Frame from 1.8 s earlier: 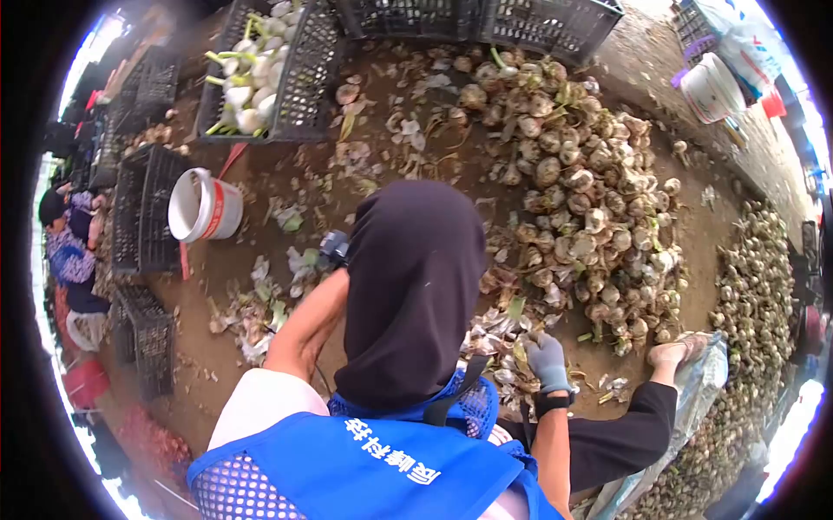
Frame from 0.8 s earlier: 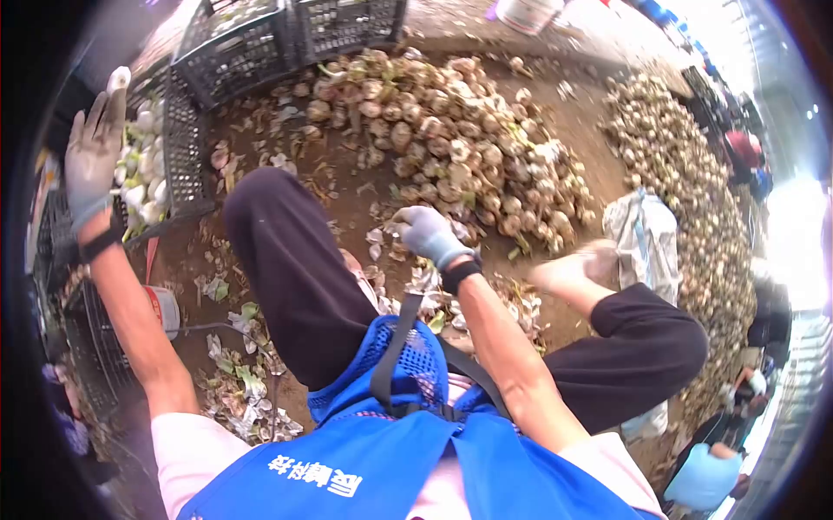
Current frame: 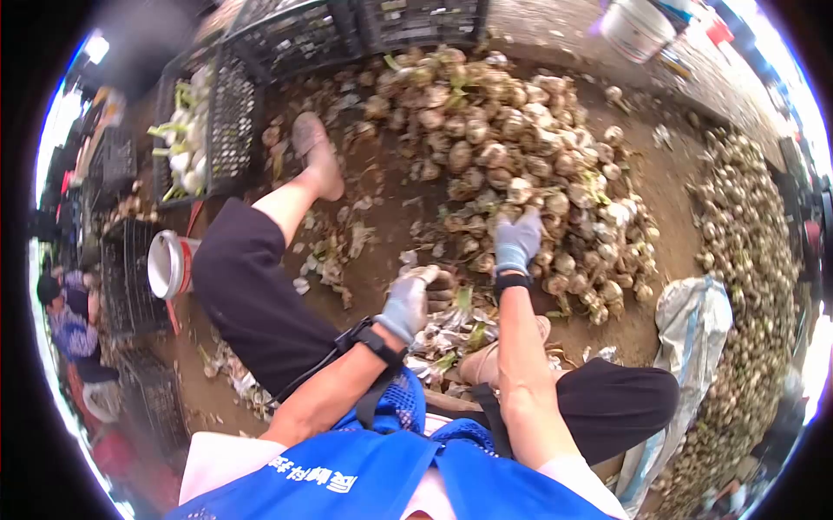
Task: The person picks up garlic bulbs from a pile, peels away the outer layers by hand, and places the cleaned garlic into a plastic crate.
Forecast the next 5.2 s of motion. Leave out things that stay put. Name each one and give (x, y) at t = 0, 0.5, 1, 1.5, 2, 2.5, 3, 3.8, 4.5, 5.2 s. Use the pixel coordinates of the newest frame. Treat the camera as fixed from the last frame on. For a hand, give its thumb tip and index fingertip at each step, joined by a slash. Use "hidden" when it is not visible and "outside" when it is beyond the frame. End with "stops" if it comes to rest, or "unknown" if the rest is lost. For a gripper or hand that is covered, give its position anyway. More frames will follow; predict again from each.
garlic bulb with short stem: (519, 194) (405, 269) (433, 296) (427, 299) (417, 294) (419, 299) (420, 315) (420, 296) (410, 286) (410, 282)
left hand: (430, 268)/(444, 277) (387, 252)/(415, 244) (414, 288)/(429, 266) (411, 282)/(425, 271) (389, 270)/(416, 278) (393, 280)/(420, 290) (397, 292)/(421, 303) (396, 289)/(417, 279) (401, 273)/(396, 272) (399, 266)/(394, 263)
right hand: (504, 216)/(531, 211) (432, 283)/(432, 260) (461, 289)/(453, 276) (458, 293)/(450, 283) (447, 297)/(443, 283) (443, 316)/(431, 303) (477, 290)/(472, 286) (436, 324)/(426, 303) (425, 296)/(433, 292) (439, 295)/(435, 276)

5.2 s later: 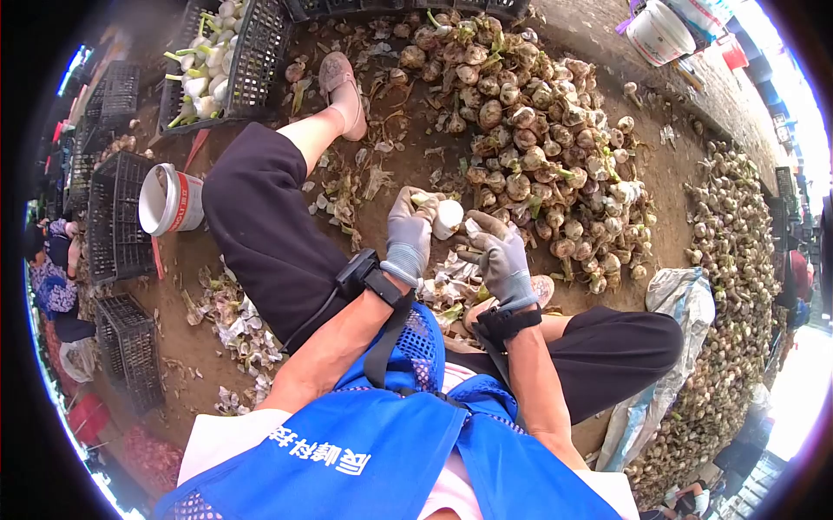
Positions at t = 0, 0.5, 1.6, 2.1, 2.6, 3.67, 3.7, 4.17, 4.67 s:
garlic bulb with short stem: (445, 217) (449, 218) (431, 210) (299, 20) hidden hidden hidden hidden hidden
garlic bulb with long green stem: hidden hidden hidden hidden (573, 174) (480, 230) (481, 229) (458, 230) (465, 234)
left hand: (436, 200)/(432, 196) (439, 202)/(439, 199) (415, 194)/(416, 193) (390, 201)/(410, 191) (448, 208)/(457, 211) (465, 219)/(481, 203) (465, 218)/(483, 202) (436, 206)/(466, 225) (448, 206)/(469, 210)
right hand: (474, 232)/(468, 216) (462, 239)/(459, 222) (471, 245)/(469, 224) (336, 67)/(338, 36) (555, 177)/(555, 170) (510, 231)/(502, 218) (511, 231)/(502, 217) (480, 233)/(477, 229) (486, 252)/(477, 240)

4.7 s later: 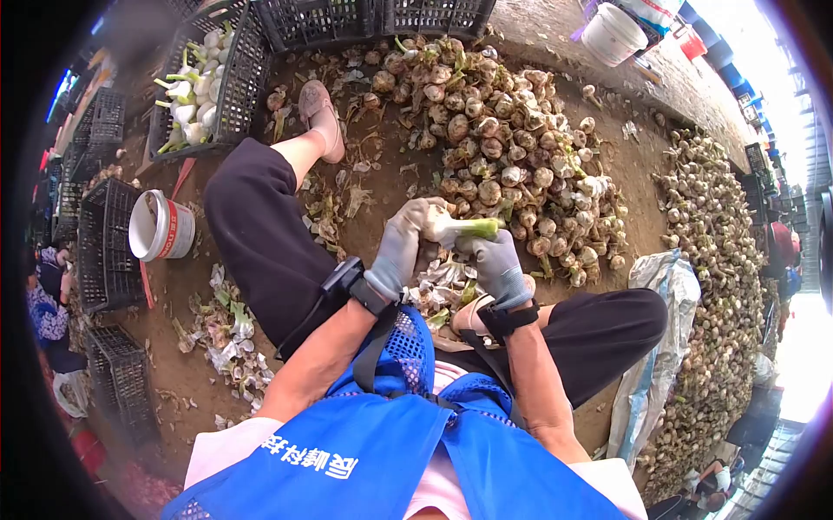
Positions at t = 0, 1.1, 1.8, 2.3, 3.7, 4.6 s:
garlic bulb with long green stem: (441, 227) (428, 221) (434, 234) (430, 220) (392, 115) hidden
left hand: (424, 201)/(442, 205) (418, 200)/(428, 195) (440, 220)/(441, 209) (405, 196)/(418, 188) (392, 207)/(392, 206) (430, 207)/(445, 214)
right hand: (462, 243)/(453, 234) (449, 257)/(450, 240) (467, 237)/(468, 212) (429, 286)/(420, 279) (399, 135)/(390, 126) (498, 176)/(502, 172)

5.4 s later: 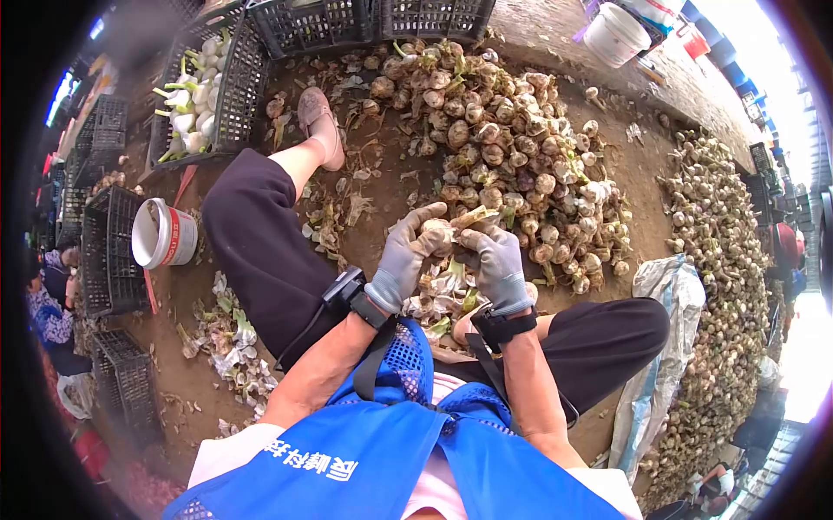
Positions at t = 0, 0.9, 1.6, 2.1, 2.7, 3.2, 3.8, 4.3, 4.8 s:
garlic bulb with slender green stem: (437, 235) (444, 247) (448, 244) (429, 240) (438, 244) (426, 235) (383, 105) (230, 33) hidden
left hand: (443, 231)/(446, 211) (435, 222)/(449, 229) (438, 219)/(447, 220) (422, 215)/(441, 219) (451, 236)/(444, 232) (413, 215)/(430, 211) (403, 227)/(409, 226) (419, 227)/(426, 231) (434, 232)/(443, 237)
right hand: (467, 229)/(459, 223) (462, 256)/(453, 243) (463, 252)/(457, 245) (478, 244)/(476, 235) (453, 249)/(459, 224) (441, 258)/(447, 215) (385, 103)/(380, 103) (428, 118)/(429, 110) (542, 181)/(554, 186)

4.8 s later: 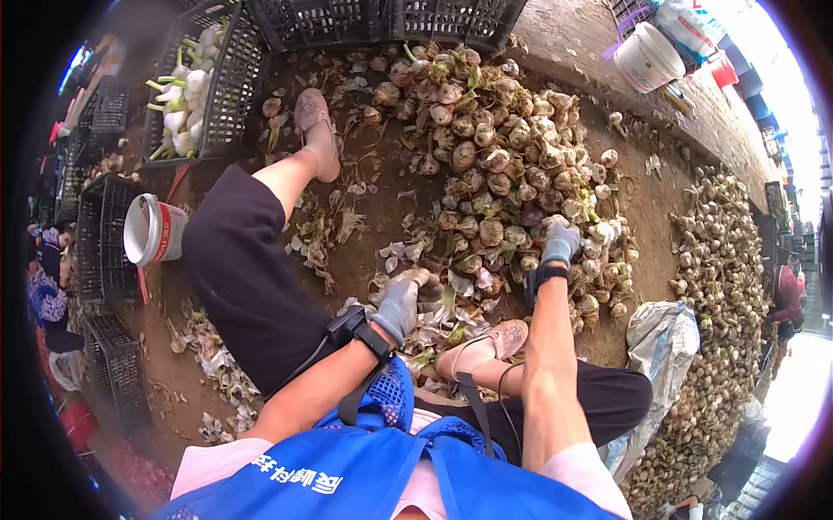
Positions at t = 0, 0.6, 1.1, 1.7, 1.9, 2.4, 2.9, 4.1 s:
garlic bulb with curved stem: (557, 225) (426, 297) (425, 289) (422, 288) (417, 296) (406, 301) (421, 295) (409, 285)
left hand: (424, 271)/(434, 276) (433, 292)/(438, 272) (422, 281)/(429, 271) (411, 278)/(426, 282) (416, 285)/(424, 273) (385, 259)/(416, 297) (403, 273)/(427, 283) (391, 261)/(413, 264)
right hand: (550, 217)/(562, 223) (461, 290)/(451, 285) (449, 278)/(445, 272) (446, 293)/(443, 277) (441, 306)/(436, 282) (430, 312)/(424, 285) (447, 313)/(438, 304) (448, 309)/(452, 308)

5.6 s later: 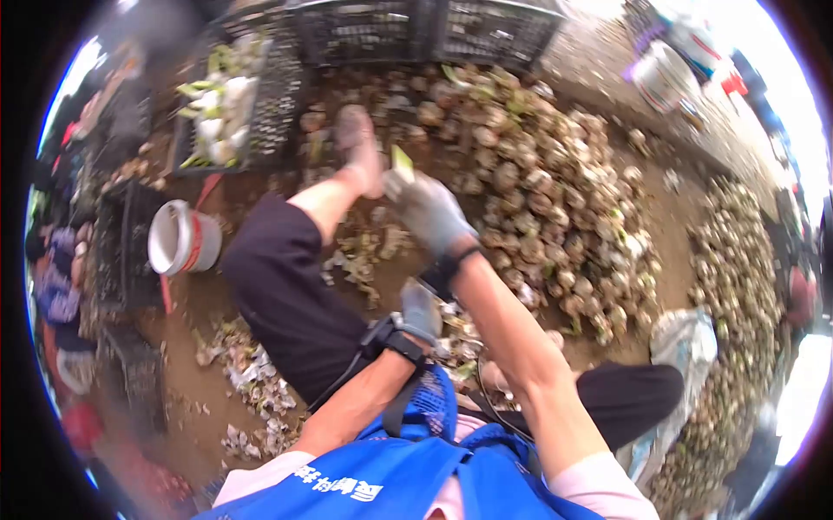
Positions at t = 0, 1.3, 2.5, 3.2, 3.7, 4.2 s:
garlic bulb with thick pale stem: hidden (479, 278) (467, 301) (483, 297) (474, 308) (457, 296)
left hand: (421, 273)/(433, 269) (474, 276)/(481, 257) (449, 273)/(482, 297) (465, 270)/(479, 278) (479, 288)/(489, 289) (443, 264)/(460, 268)
right hand: (396, 201)/(390, 187) (513, 279)/(508, 266) (490, 304)/(483, 297) (511, 315)/(497, 305) (517, 319)/(506, 312) (475, 334)/(477, 331)

